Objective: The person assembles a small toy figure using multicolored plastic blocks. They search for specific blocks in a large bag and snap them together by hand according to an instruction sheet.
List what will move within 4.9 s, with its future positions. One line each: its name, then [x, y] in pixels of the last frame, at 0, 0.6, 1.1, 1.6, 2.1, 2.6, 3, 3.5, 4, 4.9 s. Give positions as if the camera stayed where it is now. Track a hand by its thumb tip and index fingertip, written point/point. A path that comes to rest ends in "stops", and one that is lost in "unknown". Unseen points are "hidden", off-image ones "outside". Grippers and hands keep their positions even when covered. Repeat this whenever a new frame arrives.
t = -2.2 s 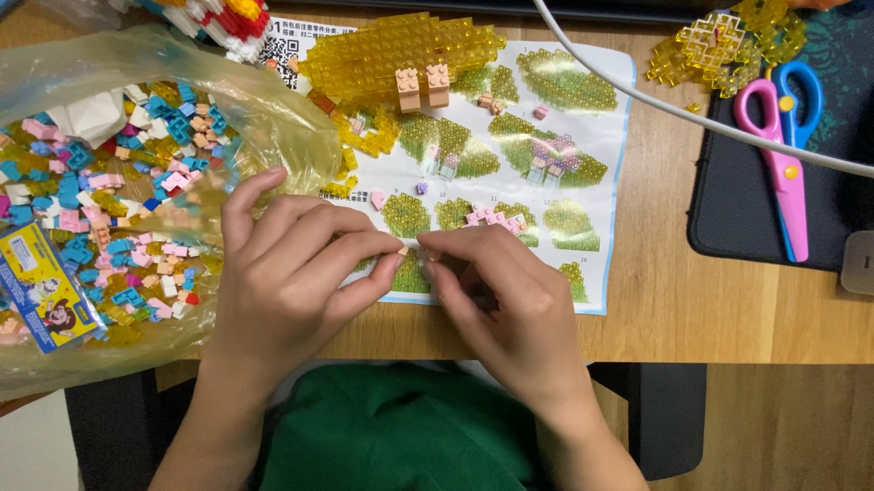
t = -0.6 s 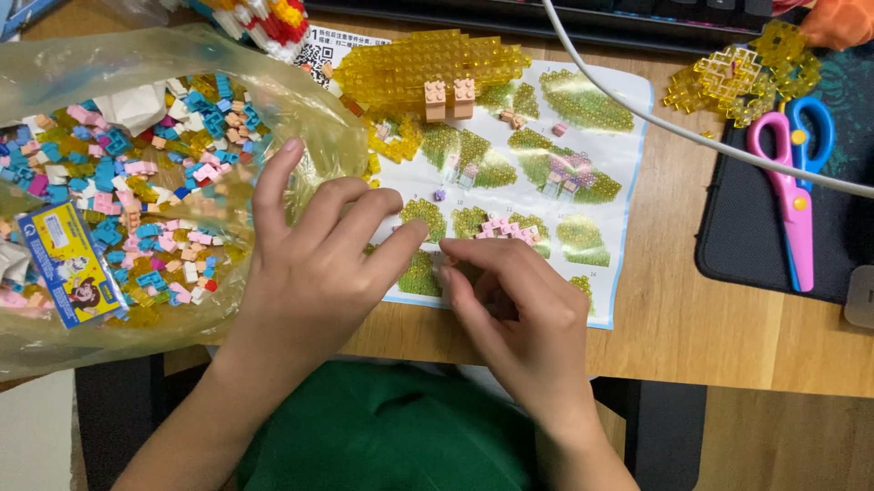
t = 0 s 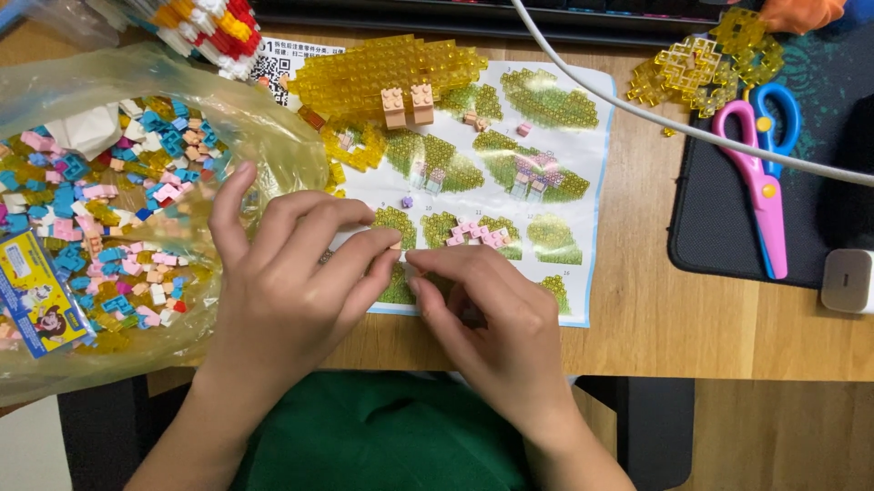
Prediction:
blue and yellow printed card: [37, 293] [37, 293] [37, 293] [37, 293] [37, 293] [37, 293] [37, 293] [37, 293] [37, 293] outside
small peach brick: hidden [424, 270] [430, 261] [406, 223] [389, 245] stops
left hand: [391, 236]/[384, 238] [393, 238]/[389, 232] [273, 314]/[240, 288] [117, 295]/[68, 272] [41, 330]/[26, 302] [101, 416]/[42, 393] [45, 395]/[15, 407] [61, 384]/[26, 409] [53, 380]/[12, 405] outside
right hand: [419, 280]/[415, 262] [421, 278]/[417, 262] [435, 268]/[431, 256] [416, 238]/[410, 220] [420, 242]/[405, 244] [136, 406]/[108, 376] [140, 410]/[125, 399] [139, 349]/[117, 334] [74, 359]/[3, 341] [20, 290]/outside

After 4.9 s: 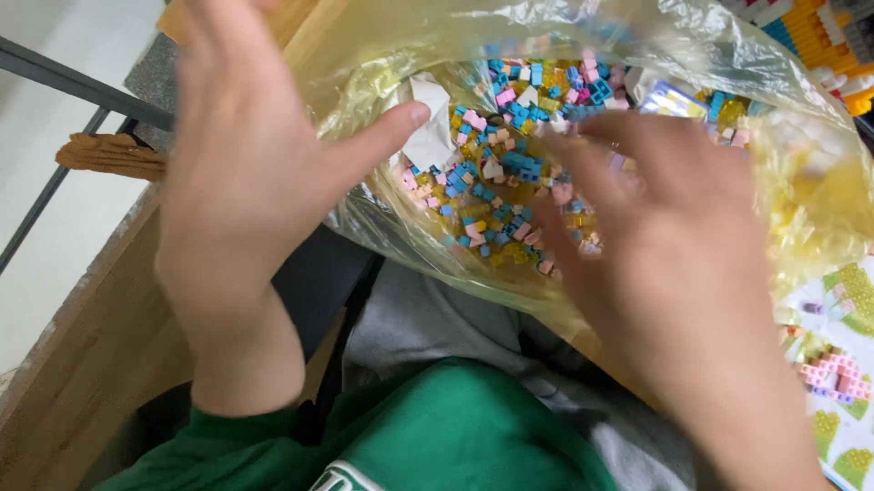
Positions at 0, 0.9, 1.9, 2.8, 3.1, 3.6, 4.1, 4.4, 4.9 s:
translucent yellow plastic bag of blocks: [574, 164] [552, 162] [555, 155] [563, 149] [564, 148] [570, 153] [572, 173] stops
blue and yellow printed card: [672, 109] hidden [649, 162] stops
crumpled white paper: [423, 123] [491, 182] hidden [503, 173] stops
small peach brick: hidden hidden hidden hidden hidden [440, 173] [474, 267] [516, 289] [629, 348]
left hand: [420, 109]/outside [337, 158]/[316, 144] [345, 183]/[356, 85] [355, 175]/[360, 82] [352, 174]/[357, 95] [368, 177]/[336, 36] [453, 264]/[481, 250] [523, 295]/[511, 275] [440, 212]/[448, 189]
right hand: [537, 189]/[539, 145] [525, 166]/[519, 184] [415, 180]/[425, 180] [442, 162]/[439, 136] [447, 141]/[442, 115] [449, 181]/[431, 156] [496, 262]/[462, 255] [542, 298]/[519, 267] [646, 356]/[603, 327]

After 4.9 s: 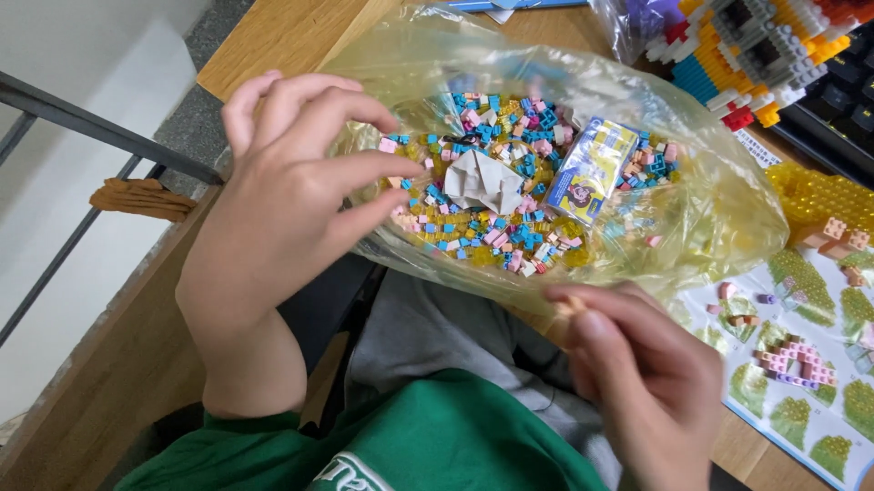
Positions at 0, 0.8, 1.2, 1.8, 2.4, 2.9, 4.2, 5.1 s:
pink and purple block assembly: [796, 363] [796, 363] [796, 363] [796, 363] [796, 363] [796, 363] [813, 384] [818, 409]
small peach brick: [571, 307] outside [815, 400] [817, 397] [824, 399] [817, 398] [850, 411] outside
small peach brick: hidden hidden [320, 132] [480, 227] [775, 403] [772, 408] hidden hidden
left hand: [412, 200]/[416, 179] [396, 177]/[390, 159] [310, 126]/[322, 124] unknown
right hand: [582, 310]/[551, 293] outside [817, 402]/[828, 407] [818, 403]/[834, 405] [825, 403]/[840, 409] [818, 399]/[833, 410] [849, 413]/[862, 419] outside

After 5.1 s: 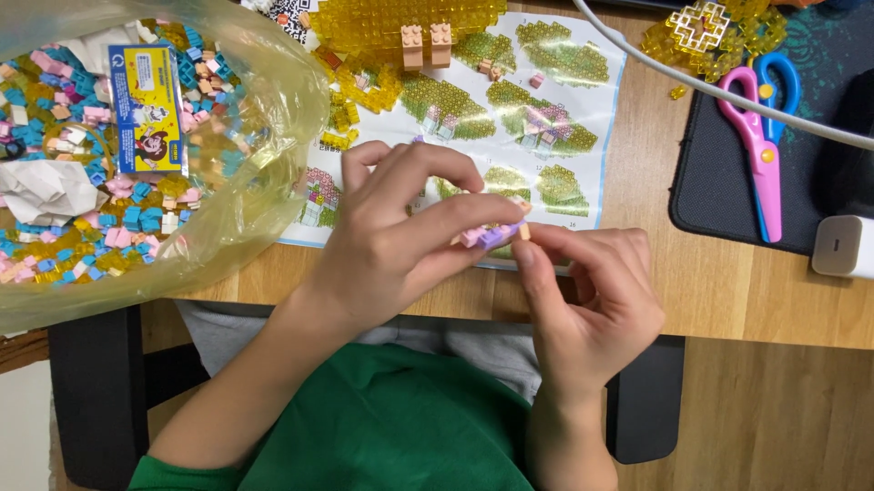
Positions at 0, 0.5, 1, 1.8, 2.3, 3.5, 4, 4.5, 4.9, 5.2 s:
pink and purple block assembly: [492, 232] [477, 223] [474, 231] [479, 242] [476, 239] [473, 243] [480, 253] [475, 257] [484, 252] [480, 249]
small peach brick: [523, 232] [502, 233] [503, 241] [515, 237] [518, 239] [515, 243] [507, 238] [504, 248] [509, 251] [501, 247]
left hand: [505, 231]/[516, 209] [490, 228]/[491, 213] [488, 237]/[493, 221] [480, 238]/[499, 212] [488, 249]/[501, 221] [483, 257]/[499, 230] [478, 243]/[491, 218] [478, 254]/[499, 213] [489, 262]/[495, 237] [484, 261]/[485, 231]
right hand: [521, 234]/[531, 234] [493, 239]/[521, 223] [498, 248]/[520, 229] [507, 239]/[520, 237] [513, 244]/[533, 221] [508, 242]/[528, 228] [502, 240]/[512, 228] [502, 247]/[510, 231] [509, 272]/[531, 235] [530, 257]/[532, 236]

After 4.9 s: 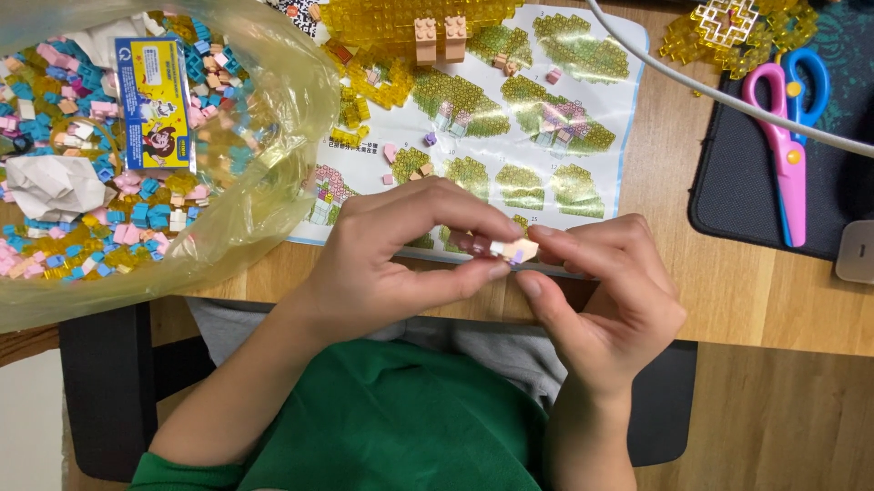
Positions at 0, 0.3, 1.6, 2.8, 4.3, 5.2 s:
pink and purple block assembly: [497, 250] [493, 246] [461, 220] [464, 221] [459, 227] [443, 192]
small peach brick: [524, 250] [518, 246] [490, 203] [494, 210] [488, 223] [472, 180]
small peach brick: hidden hidden [506, 211] hidden [489, 246] [483, 198]
left hand: [505, 262]/[513, 236] [499, 261]/[502, 230] [469, 220]/[468, 169] [468, 226]/[471, 179] [462, 229]/[478, 174] [458, 211]/[444, 142]
right hand: [524, 272]/[548, 234] [547, 257]/[549, 235] [499, 213]/[507, 221] [500, 224]/[508, 214] [510, 233]/[485, 254] [493, 212]/[492, 201]

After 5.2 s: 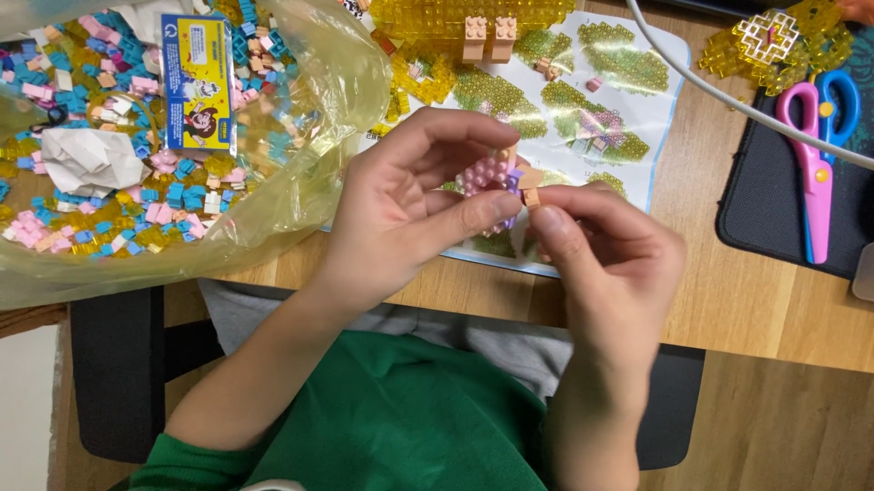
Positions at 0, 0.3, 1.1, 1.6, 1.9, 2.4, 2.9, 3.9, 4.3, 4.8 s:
translucent yellow plastic bag of blocks: [167, 142] [167, 142] [167, 142] [167, 142] [167, 142] [167, 142] [167, 142] [152, 86] [194, 88] [234, 88]
pink and purple block assembly: [492, 188] [521, 159] [520, 161] [545, 161] [556, 157] [533, 148] stops
small peach brick: [530, 177] [563, 161] [564, 154] hidden hidden hidden hidden hidden hidden hidden
small peach brick: [530, 196] [555, 174] hidden hidden hidden hidden hidden hidden hidden hidden
left hand: [513, 208]/[505, 139] [546, 182]/[560, 109] [551, 169]/[567, 113] [568, 178]/[594, 108] [552, 179]/[591, 138] [163, 272]/[204, 218] outside outside outside outside
right hand: [539, 211]/[537, 200] [562, 176]/[562, 171] [569, 163]/[571, 161] [664, 142]/[671, 105] [693, 165]/[707, 130] [558, 180]/[541, 153] [134, 156]/[74, 75] [70, 220]/outside [18, 155]/outside [17, 71]/[6, 40]

